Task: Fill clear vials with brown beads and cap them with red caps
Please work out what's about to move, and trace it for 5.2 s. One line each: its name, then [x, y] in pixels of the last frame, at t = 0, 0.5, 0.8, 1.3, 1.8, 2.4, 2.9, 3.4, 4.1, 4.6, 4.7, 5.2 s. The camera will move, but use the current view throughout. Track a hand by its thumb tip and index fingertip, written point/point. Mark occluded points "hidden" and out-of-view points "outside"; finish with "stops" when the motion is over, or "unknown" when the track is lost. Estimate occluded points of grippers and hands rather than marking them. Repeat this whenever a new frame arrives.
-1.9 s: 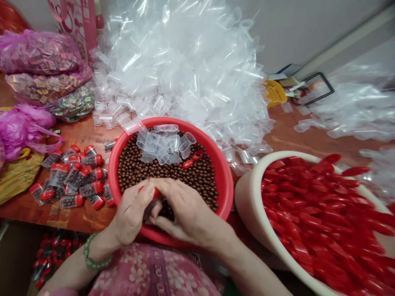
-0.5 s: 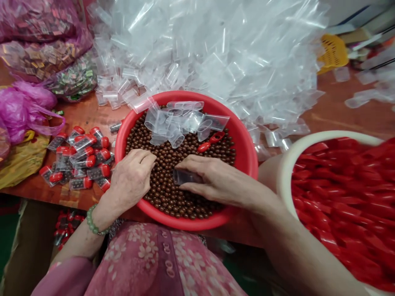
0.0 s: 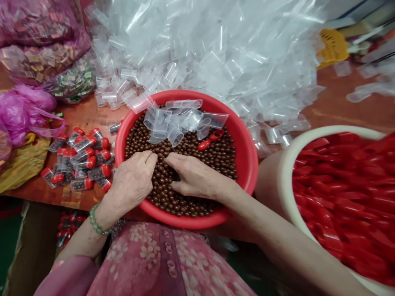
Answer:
clear vial: [180, 174] [175, 172] [175, 175] [173, 166] [162, 165] [163, 161] [159, 158] [165, 164] [166, 168] [169, 167] [165, 170] [163, 172]
red flip cap: [210, 141] [210, 141] [210, 141] [210, 141] [206, 142] [204, 144] [192, 155] [185, 161] [173, 158] [173, 159] [172, 162] [168, 165]
left hand: [145, 169]/[155, 162] [166, 178]/[175, 151] [182, 183]/[192, 163] [180, 176]/[183, 161] [172, 174]/[175, 167] [179, 174]/[175, 162] [178, 169]/[170, 158] [185, 173]/[176, 163] [178, 174]/[177, 174] [176, 176]/[176, 174] [177, 176]/[178, 173] [181, 180]/[180, 176]
right hand: [173, 179]/[167, 174] [178, 184]/[169, 164] [183, 187]/[169, 166] [189, 179]/[193, 175] [210, 146]/[203, 143] [204, 148]/[203, 147] [197, 158]/[197, 151] [185, 163]/[176, 157] [176, 164]/[171, 158] [177, 166]/[170, 160] [170, 173]/[167, 159] [164, 181]/[158, 155]

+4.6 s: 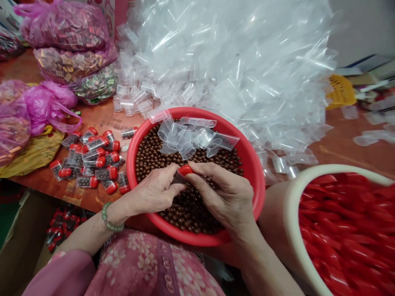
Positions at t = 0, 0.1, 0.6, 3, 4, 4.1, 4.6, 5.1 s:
red flip cap: [186, 170] [184, 173] [178, 177] hidden hidden hidden hidden hidden
bunch of red flip caps: hidden hidden hidden [307, 225] [245, 174] [227, 169] [232, 163] [235, 160]
left hand: [185, 187]/[185, 185] [186, 187]/[187, 184] [191, 191]/[190, 188] [141, 160]/[147, 141] [218, 148]/[220, 147] [215, 145]/[215, 145] [180, 164]/[181, 164] [169, 160]/[168, 158]
right hand: [188, 177]/[183, 170] [181, 183]/[180, 169] [172, 190]/[172, 164] [285, 222]/[282, 211] [240, 175]/[230, 169] [228, 169]/[216, 160] [240, 158]/[225, 147] [193, 153]/[192, 147]

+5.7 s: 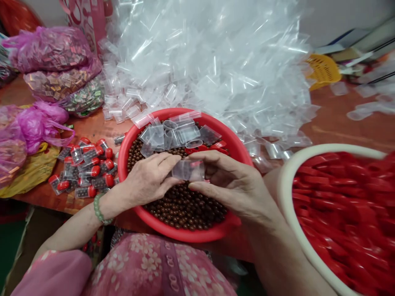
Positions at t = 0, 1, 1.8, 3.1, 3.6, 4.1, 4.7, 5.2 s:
clear vial: [181, 170] hidden [174, 178] [172, 178] [171, 177] [170, 176] [170, 179] [172, 179]
clear vial: [196, 170] hidden [189, 183] [183, 190] stops
red flip cap: hidden hidden hidden [198, 168] [214, 169] [208, 170] [204, 168] [197, 176]
left hand: [183, 179]/[183, 161] [160, 183]/[159, 182] [175, 190]/[184, 178] [176, 194]/[185, 183] [179, 185]/[188, 175] [178, 185]/[185, 179] [190, 187]/[182, 180] [197, 193]/[186, 177]
right hand: [188, 183]/[188, 160] [203, 191]/[196, 197] [190, 191]/[184, 175] [209, 174]/[201, 171] [208, 166]/[203, 159] [206, 162]/[192, 162] [202, 154]/[198, 149] [203, 170]/[206, 159]

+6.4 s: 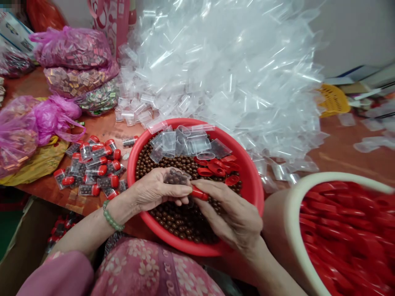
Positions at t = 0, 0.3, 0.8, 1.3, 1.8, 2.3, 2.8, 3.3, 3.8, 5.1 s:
clear vial: [177, 178] [177, 185] [175, 188] [175, 188] [176, 189] [175, 188] [175, 186] [174, 187] [173, 182] [173, 174]
red flip cap: [199, 193] [207, 180] [189, 178] [193, 180] [188, 178] [184, 176] [189, 180] [186, 178] [193, 182] [204, 173]
left hand: [200, 192]/[190, 188] [196, 198]/[188, 192] [196, 203]/[190, 195] [194, 202]/[185, 196] [190, 201]/[187, 195] [188, 199]/[188, 194] [188, 197]/[183, 193] [188, 198]/[183, 195] [188, 192]/[181, 191] [187, 183]/[184, 179]
right hand: [199, 198]/[193, 186] [203, 187]/[202, 167] [186, 183]/[185, 174] [193, 183]/[189, 175] [187, 182]/[182, 175] [184, 180]/[181, 172] [190, 183]/[184, 177] [187, 182]/[183, 182] [191, 184]/[187, 187] [201, 175]/[198, 168]

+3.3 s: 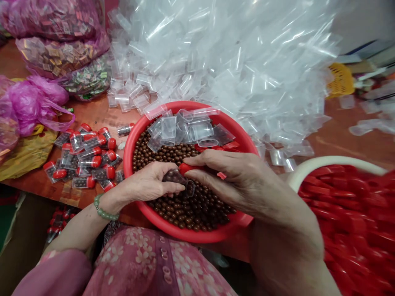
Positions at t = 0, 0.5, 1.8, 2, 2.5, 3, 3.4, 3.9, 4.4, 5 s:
clear vial: [173, 178] [173, 172] [173, 165] [172, 164] [160, 154] [161, 156] [165, 157] stops
red flip cap: [188, 169] [195, 172] [207, 162] [202, 163] [200, 162] [207, 158] [199, 147] [182, 140] [173, 145] [173, 150]
left hand: [189, 189]/[183, 185] [189, 183]/[181, 182] [188, 174]/[184, 169] [187, 178]/[185, 167] [164, 177]/[177, 149] [165, 159]/[179, 150] [163, 152]/[181, 147] [176, 179]/[184, 159] [180, 167]/[176, 167] [180, 162]/[174, 169]
right hand: [189, 172]/[184, 173] [192, 174]/[188, 177] [204, 164]/[200, 157] [200, 166]/[194, 160] [197, 166]/[196, 155] [203, 159]/[205, 149] [198, 150]/[201, 138] [182, 140]/[180, 135] [174, 147]/[170, 142] [161, 173]/[167, 145]

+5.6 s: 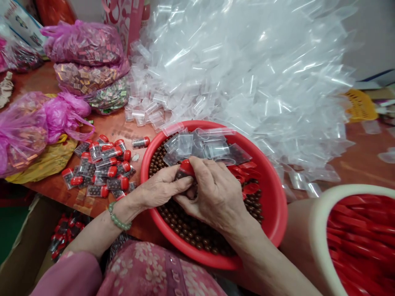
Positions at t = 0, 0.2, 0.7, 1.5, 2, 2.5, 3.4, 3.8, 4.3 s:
clear vial: [183, 176] [182, 178] [181, 185] hidden hidden hidden hidden hidden hidden
clear vial: [205, 205] [205, 205] [205, 205] [205, 205] [207, 204] [207, 199] [196, 193] [193, 189] [196, 177]
left hand: [201, 180]/[193, 188] [205, 185]/[197, 189] [184, 156]/[200, 178] [107, 162]/[110, 163] [135, 166]/[136, 152] [224, 218]/[228, 195] [210, 205]/[214, 185] [211, 198]/[209, 191] [217, 190]/[210, 177]
right hand: [175, 183]/[182, 159] [176, 186]/[181, 161] [168, 187]/[179, 159] [214, 193]/[207, 180] [205, 215]/[203, 195] [222, 214]/[214, 192] [213, 205]/[222, 204] [225, 205]/[221, 202] [236, 175]/[233, 173]

